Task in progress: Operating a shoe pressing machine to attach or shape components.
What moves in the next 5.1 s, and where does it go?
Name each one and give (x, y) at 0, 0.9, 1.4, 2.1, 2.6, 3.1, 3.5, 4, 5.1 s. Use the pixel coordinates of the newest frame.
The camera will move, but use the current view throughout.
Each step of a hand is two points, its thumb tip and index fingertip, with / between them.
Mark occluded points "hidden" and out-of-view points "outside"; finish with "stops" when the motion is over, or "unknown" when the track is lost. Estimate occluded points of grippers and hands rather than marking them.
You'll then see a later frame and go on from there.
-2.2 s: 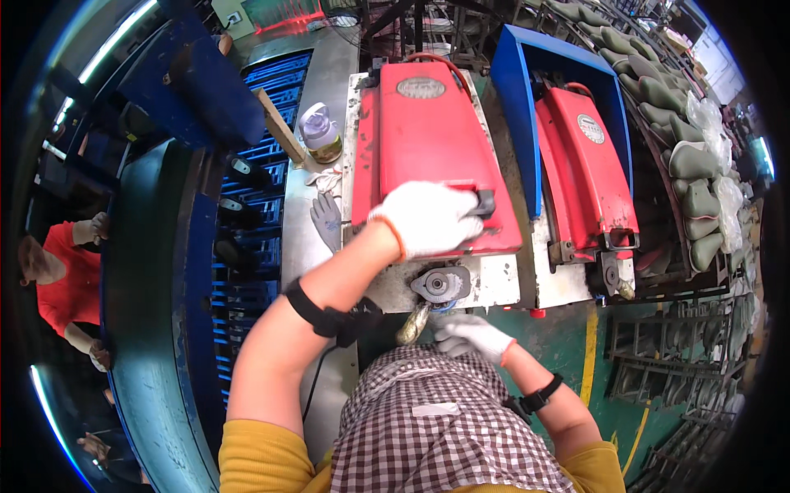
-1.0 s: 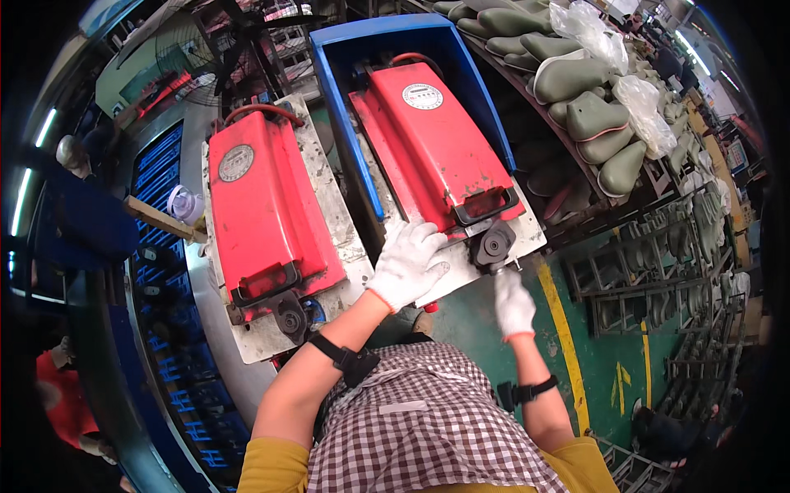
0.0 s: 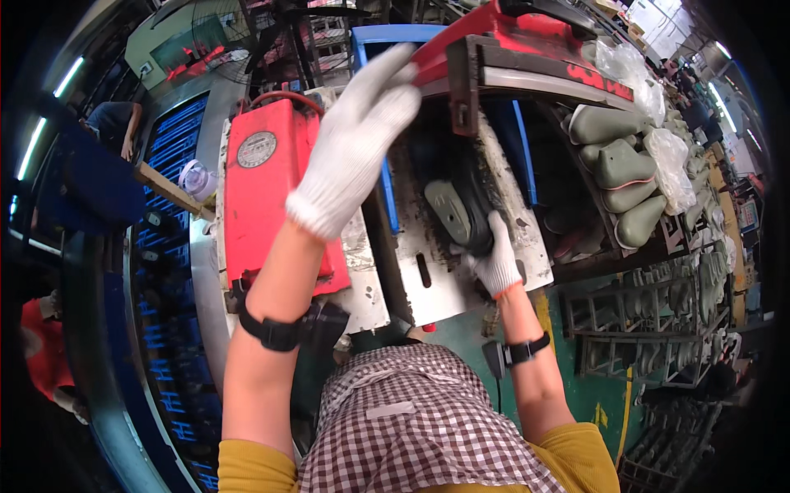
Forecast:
red press lid with white round gauge: (525, 59) (519, 59) (519, 59) (519, 59) (519, 59) (519, 59) (519, 59) (529, 53) (461, 163)
black shoe on green last: (454, 200) (192, 354) (172, 342) hidden hidden hidden hidden hidden hidden
black shoe on green last: hidden hidden hidden (226, 454) (223, 423) (347, 270) (461, 168) (455, 157) hidden
left hand: (409, 100)/(400, 56) (179, 344)/(180, 345) (168, 336)/(168, 342) (209, 439)/(209, 444) (225, 445)/(232, 425) (325, 327)/(308, 280) (417, 103)/(361, 42) (556, 25)/(535, 9) (461, 257)/(483, 244)
right hand: (492, 210)/(465, 212) (328, 331)/(313, 314) (343, 330)/(326, 312) (357, 317)/(344, 297) (331, 321)/(317, 306) (382, 328)/(389, 267) (460, 197)/(466, 163) (453, 204)/(457, 170) (508, 311)/(489, 319)

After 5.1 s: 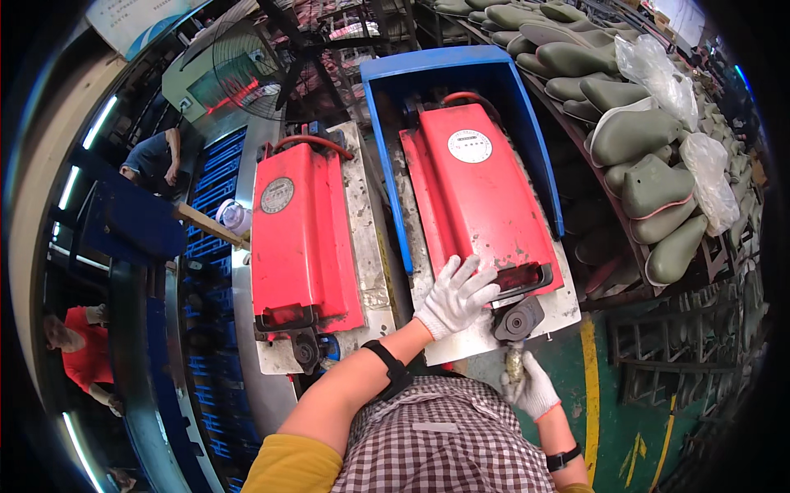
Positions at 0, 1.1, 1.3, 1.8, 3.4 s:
brass-handled locking lever with dark cam: (513, 362) (530, 340) stops
left hand: (478, 298)/(494, 287) (337, 320)/(320, 312) (334, 324)/(316, 320) (342, 324)/(321, 320) (342, 321)/(322, 320)
right hand: (531, 351)/(510, 358) (548, 296)/(553, 292) (538, 298)/(542, 295) (546, 291)/(553, 289) (607, 379)/(634, 339)

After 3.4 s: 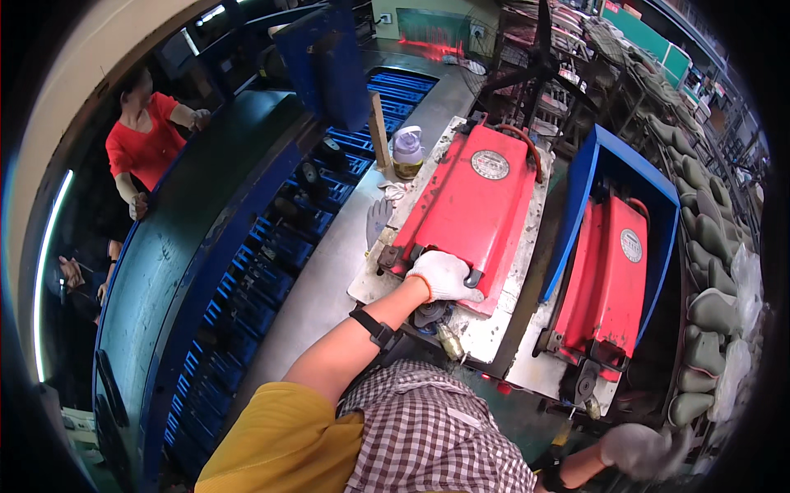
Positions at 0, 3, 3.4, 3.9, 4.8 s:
red press lid with dull round gauge: (469, 210) (469, 210) (469, 210) (472, 210) (481, 180)
brass-handled locking lever: (449, 341) (449, 341) (446, 335) (414, 332) (395, 328)
left hand: (480, 301)/(452, 287) (482, 300)/(452, 284) (479, 297)/(455, 284) (481, 298)/(458, 288) (503, 221)/(497, 208)

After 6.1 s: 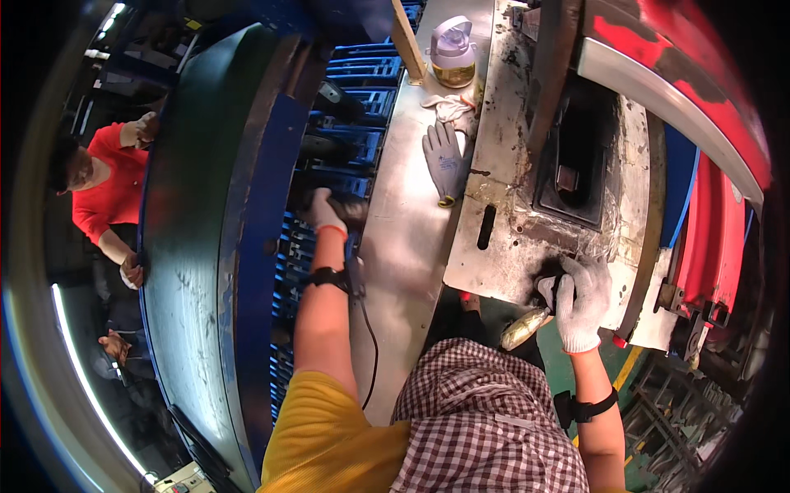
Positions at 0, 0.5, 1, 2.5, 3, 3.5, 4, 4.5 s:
red press lid with dull round gauge: (679, 80) hidden hidden (692, 88) (605, 130) (582, 132) stops
red press lid with white round gauge: (716, 240) (716, 240) (716, 240) (716, 240) (716, 240) (716, 240) (716, 240) (711, 214)
brass-handled locking lever: (525, 328) (525, 328) (525, 328) (525, 328) (525, 328) (545, 347) (602, 337) (602, 337)
brass-handled locking lever with dark cam: (695, 359) (695, 359) (695, 359) (695, 359) (695, 359) (695, 359) (692, 349) (676, 360)
black shoe on green last: (333, 206) (305, 205) (305, 205) hidden hidden hidden hidden hidden
black shoe on green last: hidden hidden (295, 328) (585, 134) hidden hidden hidden hidden
left hand: (325, 189)/(313, 191) (292, 229)/(277, 237) (280, 319)/(288, 319) unknown
right hand: (569, 279)/(569, 262) (573, 279)/(572, 262) (585, 273)/(583, 260) (564, 151)/(589, 129) (548, 335)/(541, 320) (542, 321)/(520, 318) (695, 337)/(700, 330) (677, 356)/(674, 353)

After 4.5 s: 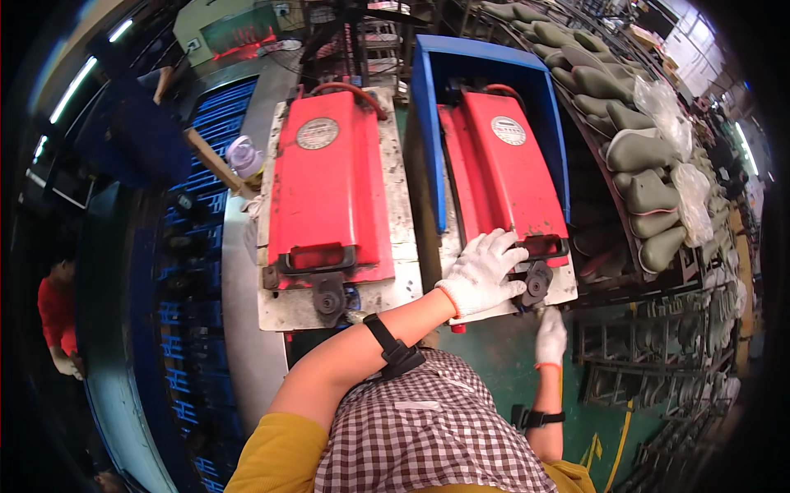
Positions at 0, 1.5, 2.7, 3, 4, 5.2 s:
red press lid with white round gauge: (509, 175) (550, 116) stops
brass-handled locking lever with dark cam: (544, 313) (520, 321) stops
black shoe on green last: hidden (438, 252) (240, 345) (215, 351) (203, 332) hidden
black shoe on green last: hidden hidden hidden hidden (217, 429) (476, 227)
left hand: (518, 287)/(521, 251) (355, 290)/(351, 258) (238, 356)/(222, 349) (195, 333)/(193, 335) (211, 427)/(212, 425) (413, 247)/(361, 171)
right hand: (548, 309)/(549, 309) (490, 268)/(459, 260) (343, 313)/(324, 297) (349, 315)/(331, 297) (370, 306)/(349, 289) (484, 260)/(498, 223)

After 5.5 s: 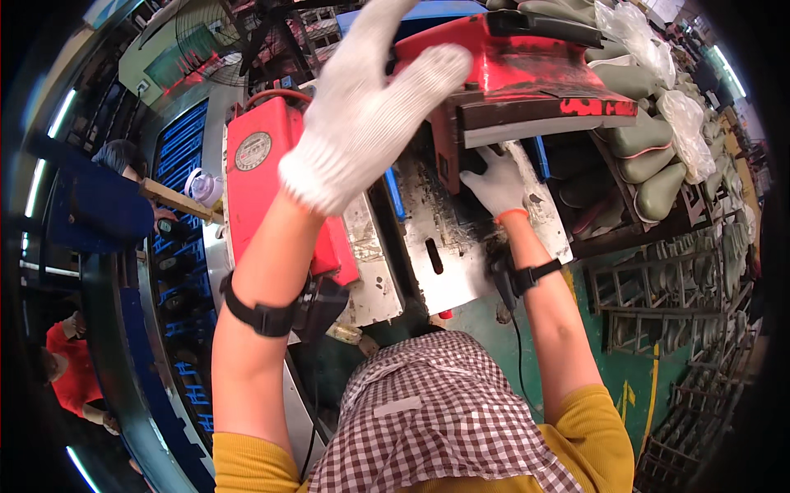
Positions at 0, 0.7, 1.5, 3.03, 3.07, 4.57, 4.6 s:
red press lid with white round gauge: (531, 76) (520, 120) (460, 150) (453, 153) stops
brass-handled locking lever: (346, 333) (346, 333) hidden (334, 321) stops
brass-handled locking lever with dark cam: (501, 308) (501, 308) (545, 268) (528, 288) stops
left hand: (486, 74)/outside (537, 135)/(546, 78) (486, 239)/(509, 227) (326, 280)/(307, 277) stops
right hand: (467, 178)/(479, 145) (505, 207)/(525, 185) (571, 269)/(552, 270) (323, 327)/(332, 324) (323, 327)/(333, 325) (327, 320)/(338, 323) (327, 320)/(338, 323)

